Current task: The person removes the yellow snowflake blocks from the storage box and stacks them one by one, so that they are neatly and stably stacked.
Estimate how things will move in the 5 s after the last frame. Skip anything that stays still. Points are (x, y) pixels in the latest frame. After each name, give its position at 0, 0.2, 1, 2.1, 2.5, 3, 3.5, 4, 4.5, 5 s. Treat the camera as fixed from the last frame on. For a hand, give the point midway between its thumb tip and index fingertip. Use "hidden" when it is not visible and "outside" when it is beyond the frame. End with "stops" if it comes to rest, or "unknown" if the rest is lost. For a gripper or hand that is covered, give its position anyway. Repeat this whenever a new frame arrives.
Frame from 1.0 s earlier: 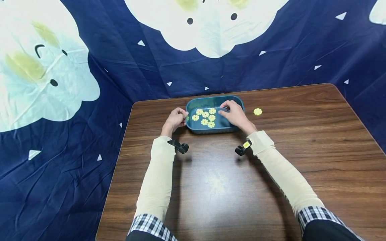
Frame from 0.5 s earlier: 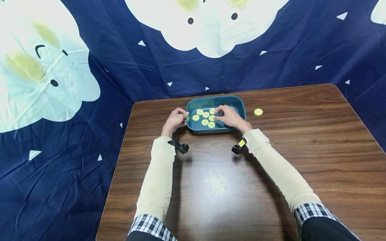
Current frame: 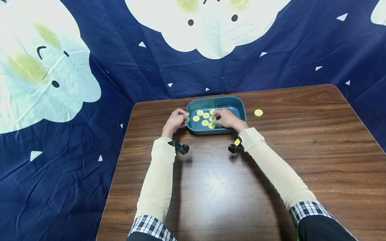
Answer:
yellow snowflake block: (212, 126) (212, 126) (212, 125) (213, 115) (217, 112) (226, 108) (236, 106) (245, 105) (253, 105) (259, 109)
right hand: (207, 121) (207, 123) (209, 124) (211, 114) (215, 110) (224, 106) (235, 105) (245, 104) (252, 104) (259, 107)

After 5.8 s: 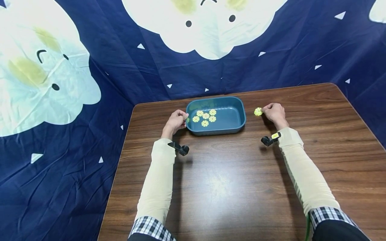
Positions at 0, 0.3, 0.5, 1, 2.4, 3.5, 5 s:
right hand: (259, 109) (259, 110) (259, 110) (261, 108) (248, 98) (224, 102) (210, 114)

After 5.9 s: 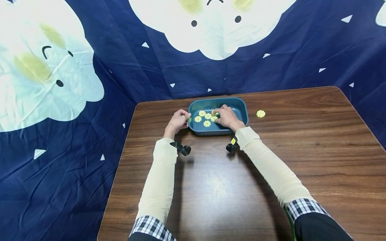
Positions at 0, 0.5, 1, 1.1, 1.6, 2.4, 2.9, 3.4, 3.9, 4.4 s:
yellow snowflake block: (214, 119) (215, 120) (215, 120) (215, 119) (216, 116) (219, 112) (223, 108) (229, 106) (236, 103) (242, 103)
right hand: (208, 118) (210, 119) (212, 118) (212, 117) (212, 114) (217, 109) (221, 106) (227, 104) (235, 101) (241, 101)

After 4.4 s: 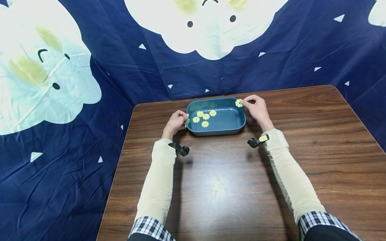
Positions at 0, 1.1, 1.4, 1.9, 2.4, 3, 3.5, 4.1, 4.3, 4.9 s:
yellow snowflake block: (239, 103) (254, 106) (256, 107) (260, 110) (260, 111) stops
right hand: (238, 100) (252, 105) (255, 106) (260, 108) (259, 110) (259, 110) (260, 108) (254, 102) (249, 101) (232, 101)

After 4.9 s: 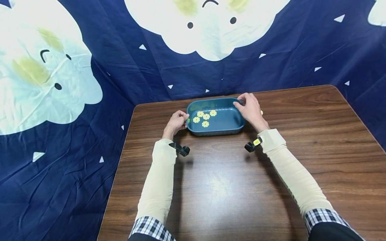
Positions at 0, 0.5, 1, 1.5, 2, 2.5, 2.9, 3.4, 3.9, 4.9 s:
yellow snowflake block: (213, 113) (213, 113) (213, 113) (213, 113) (213, 113) (215, 116) (215, 115) (214, 111) (215, 109) (227, 103)
right hand: (232, 101) (220, 104) (213, 107) (210, 110) (208, 113) (210, 116) (213, 113) (211, 110) (214, 107) (226, 101)

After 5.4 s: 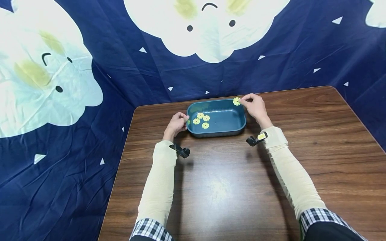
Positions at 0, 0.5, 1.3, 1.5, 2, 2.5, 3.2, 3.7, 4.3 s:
yellow snowflake block: (237, 101) (246, 103) (257, 109) (259, 111) (259, 112) (258, 114) (258, 114) (258, 114) hidden
right hand: (236, 100) (245, 101) (257, 108) (259, 110) (260, 112) (260, 112) (261, 106) (252, 102) (237, 102)

